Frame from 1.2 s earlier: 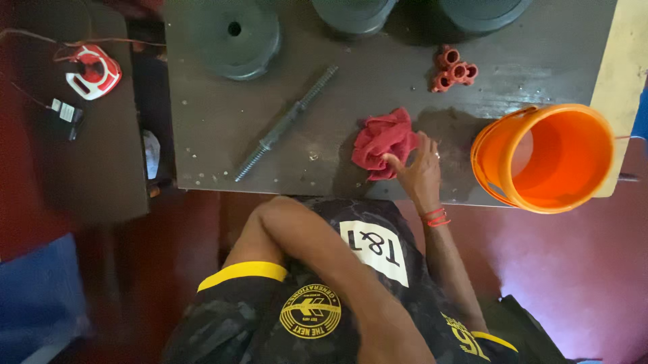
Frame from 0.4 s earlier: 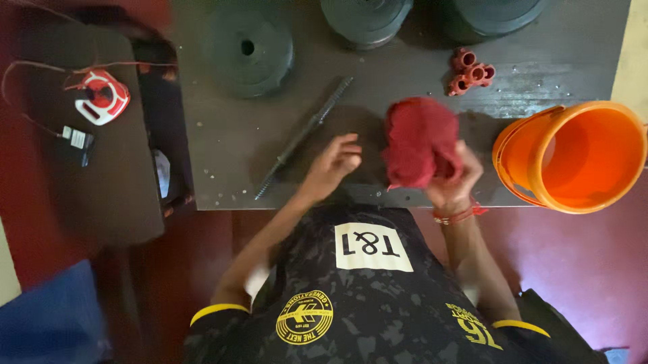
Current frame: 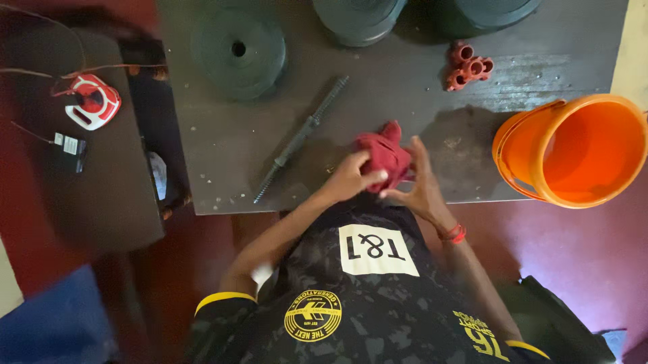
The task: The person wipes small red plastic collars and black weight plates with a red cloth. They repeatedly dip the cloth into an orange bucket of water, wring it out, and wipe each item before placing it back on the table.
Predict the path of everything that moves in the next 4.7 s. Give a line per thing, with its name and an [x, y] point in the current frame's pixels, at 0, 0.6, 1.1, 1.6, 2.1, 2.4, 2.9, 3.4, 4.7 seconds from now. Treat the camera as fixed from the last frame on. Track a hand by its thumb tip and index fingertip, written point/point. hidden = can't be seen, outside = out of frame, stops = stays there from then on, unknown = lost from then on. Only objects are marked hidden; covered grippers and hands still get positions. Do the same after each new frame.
red cloth: [384, 159] [424, 18] [332, 3] [372, 98] [408, 181] [413, 185] [408, 178] [449, 192] [435, 169]
black weight plate: [358, 13] [358, 13] [358, 13] [358, 13] [354, 6] outside outside [422, 130] [451, 166]
left hand: [385, 176]/[384, 163] [356, 123]/[350, 106] [352, 67]/[336, 25] [357, 78]/[348, 32] [375, 56]/outside [374, 32]/outside outside [383, 131]/[389, 95] [425, 189]/[415, 156]
right hand: [385, 186]/[408, 142] [418, 46]/[451, 13] [341, 16]/outside unknown

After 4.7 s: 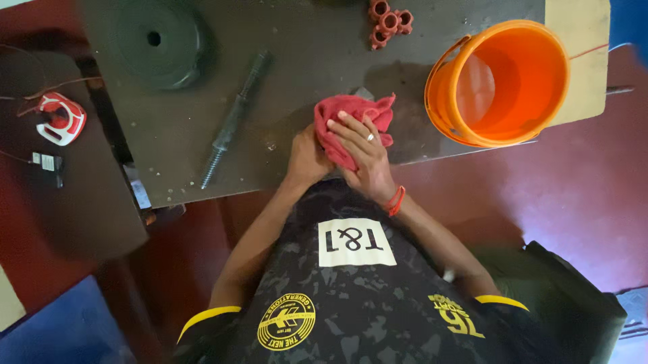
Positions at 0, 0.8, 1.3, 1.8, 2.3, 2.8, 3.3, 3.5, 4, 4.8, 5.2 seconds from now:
red cloth: [349, 123] [373, 141] [359, 133] [362, 136] [372, 129] [489, 95] [512, 79] [484, 72] [463, 84] [436, 71] [426, 66]
black weight plate: [349, 113] [308, 119] [289, 117] [295, 114] [289, 117] [376, 98] [376, 98] [376, 98] [376, 98] hidden hidden
left hand: [351, 149]/[335, 115] [303, 133]/[284, 103] [266, 121]/[257, 123] [272, 121]/[258, 131] [264, 122]/[244, 118] [477, 97]/[495, 43] [499, 52]/[532, 37] [470, 41]/[491, 27] [435, 59]/[459, 39] [400, 54]/[412, 47] [425, 37]/[423, 29]
right hand: [343, 155]/[333, 131] [401, 118]/[387, 115] [379, 112]/[372, 107] [379, 116]/[375, 110] [378, 119]/[384, 117] [492, 110]/[505, 92] [505, 96]/[528, 57] [483, 101]/[506, 64] [501, 83]/[506, 73] [493, 66]/[499, 55] [440, 75]/[487, 13]

